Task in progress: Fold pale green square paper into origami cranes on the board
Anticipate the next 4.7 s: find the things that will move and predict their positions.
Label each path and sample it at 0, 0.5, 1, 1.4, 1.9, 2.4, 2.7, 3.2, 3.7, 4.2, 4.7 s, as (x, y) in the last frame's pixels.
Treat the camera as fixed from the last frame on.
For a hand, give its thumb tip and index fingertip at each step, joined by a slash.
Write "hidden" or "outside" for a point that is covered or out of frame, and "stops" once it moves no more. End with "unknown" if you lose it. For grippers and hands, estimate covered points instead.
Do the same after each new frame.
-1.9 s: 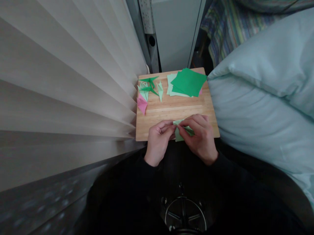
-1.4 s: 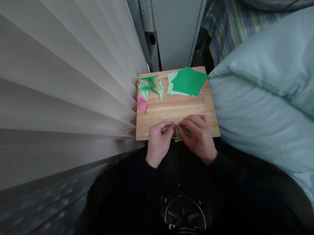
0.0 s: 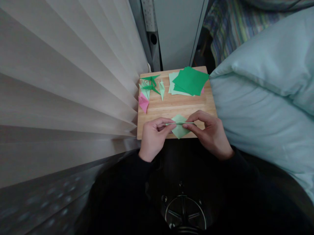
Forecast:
creased pale green origami paper: (180, 126) (181, 131) (181, 131) (185, 133) (184, 131) (182, 129) (182, 128) (178, 125) (178, 125) (178, 127) (179, 131)
left hand: (179, 124)/(175, 124) (180, 125)/(178, 125) (181, 126)/(178, 126) (183, 127)/(180, 128) (182, 126)/(178, 127) (180, 125)/(175, 125) (179, 124)/(174, 124) (179, 126)/(176, 118) (178, 125)/(180, 127) (181, 129)/(179, 131) (183, 131)/(178, 131)
right hand: (183, 124)/(187, 127) (183, 124)/(187, 128) (182, 126)/(186, 130) (180, 128)/(182, 130) (184, 124)/(188, 126) (187, 123)/(190, 123) (187, 123)/(189, 127) (184, 124)/(186, 127) (182, 127)/(185, 132) (180, 131)/(181, 130) (180, 132)/(180, 134)

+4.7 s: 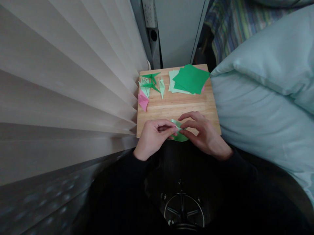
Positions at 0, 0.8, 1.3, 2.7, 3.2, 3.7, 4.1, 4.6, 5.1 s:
creased pale green origami paper: (179, 130) (178, 134) (178, 136) (192, 122) (195, 120) (194, 118) (194, 118) (188, 120) (183, 114)
left hand: (183, 129)/(178, 130) (180, 129)/(180, 129) (180, 130)/(179, 128) (179, 125)/(177, 125) (183, 125)/(176, 125) (183, 125)/(176, 128) (182, 125)/(176, 129) (184, 126)/(177, 129) (180, 122)/(174, 126)
right hand: (180, 131)/(180, 133) (178, 131)/(182, 130) (177, 132)/(182, 128) (186, 124)/(190, 123) (185, 123)/(195, 114) (195, 115)/(205, 110) (203, 108)/(213, 107) (196, 115)/(198, 117) (190, 118)/(192, 113)

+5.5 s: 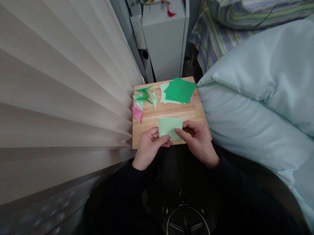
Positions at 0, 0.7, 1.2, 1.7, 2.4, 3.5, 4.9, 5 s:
creased pale green origami paper: (170, 129) (172, 124) (170, 126) (171, 127) (173, 125) (170, 124) (164, 133) (165, 133)
left hand: (173, 136)/(169, 135) (165, 129)/(162, 133) (172, 133)/(168, 138) (169, 132)/(167, 137) (169, 133)/(167, 138) (167, 131)/(165, 139) (159, 128)/(164, 130) (161, 131)/(166, 131)
right hand: (174, 129)/(176, 134) (172, 129)/(172, 127) (169, 131)/(170, 132) (167, 134)/(169, 131) (170, 131)/(172, 130) (167, 134)/(169, 135) (175, 131)/(174, 135) (175, 131)/(174, 135)

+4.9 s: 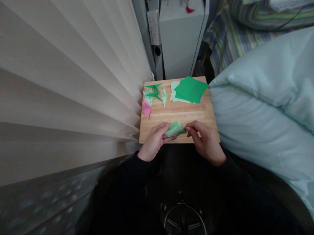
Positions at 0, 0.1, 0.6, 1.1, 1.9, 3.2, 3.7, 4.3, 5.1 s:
left hand: (172, 124)/(175, 126) (173, 127)/(176, 128) (175, 129)/(179, 130) (176, 128)/(177, 124) (174, 131)/(175, 125) (172, 126)/(171, 127) (172, 125)/(171, 124) (166, 121)/(166, 123) (166, 119)/(163, 111)
right hand: (187, 128)/(185, 132) (187, 128)/(185, 132) (178, 139)/(180, 131) (174, 144)/(174, 131) (189, 128)/(194, 131) (185, 129)/(186, 119) (188, 125)/(186, 124) (178, 134)/(191, 121) (189, 125)/(192, 135)

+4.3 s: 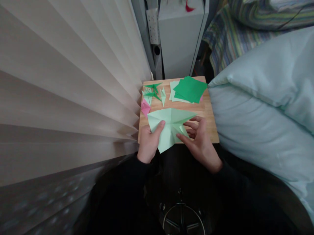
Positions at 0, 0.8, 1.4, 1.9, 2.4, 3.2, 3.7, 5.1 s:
creased pale green origami paper: (170, 127) (171, 127) (173, 128) (173, 130) (181, 138) (181, 152) (182, 147) (184, 142)
left hand: (165, 121)/(165, 123) (165, 119)/(162, 111) (171, 128)/(170, 120) (172, 127)/(173, 121) (170, 131)/(166, 114) (174, 149)/(180, 132) (170, 134)/(181, 141) (178, 132)/(181, 135)
right hand: (176, 135)/(190, 121) (188, 125)/(191, 135) (186, 128)/(188, 124) (179, 137)/(179, 127) (185, 135)/(185, 130) (186, 150)/(187, 146) (189, 135)/(194, 135) (189, 132)/(196, 131)

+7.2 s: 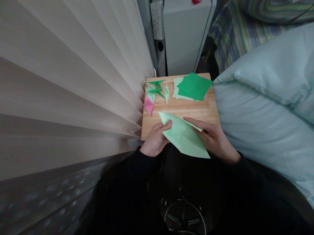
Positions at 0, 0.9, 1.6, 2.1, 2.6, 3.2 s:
creased pale green origami paper: (184, 136) (181, 145) (184, 153) (182, 153) (182, 152) (180, 152)
left hand: (175, 120)/(177, 125) (181, 129)/(181, 136) (186, 135)/(183, 137) (186, 134)/(181, 137) (183, 129)/(176, 136) (185, 128)/(181, 136)
right hand: (191, 128)/(182, 121) (197, 129)/(182, 125) (181, 133)/(183, 137) (180, 135)/(183, 139) (184, 135)/(186, 142) (181, 136)/(181, 141)

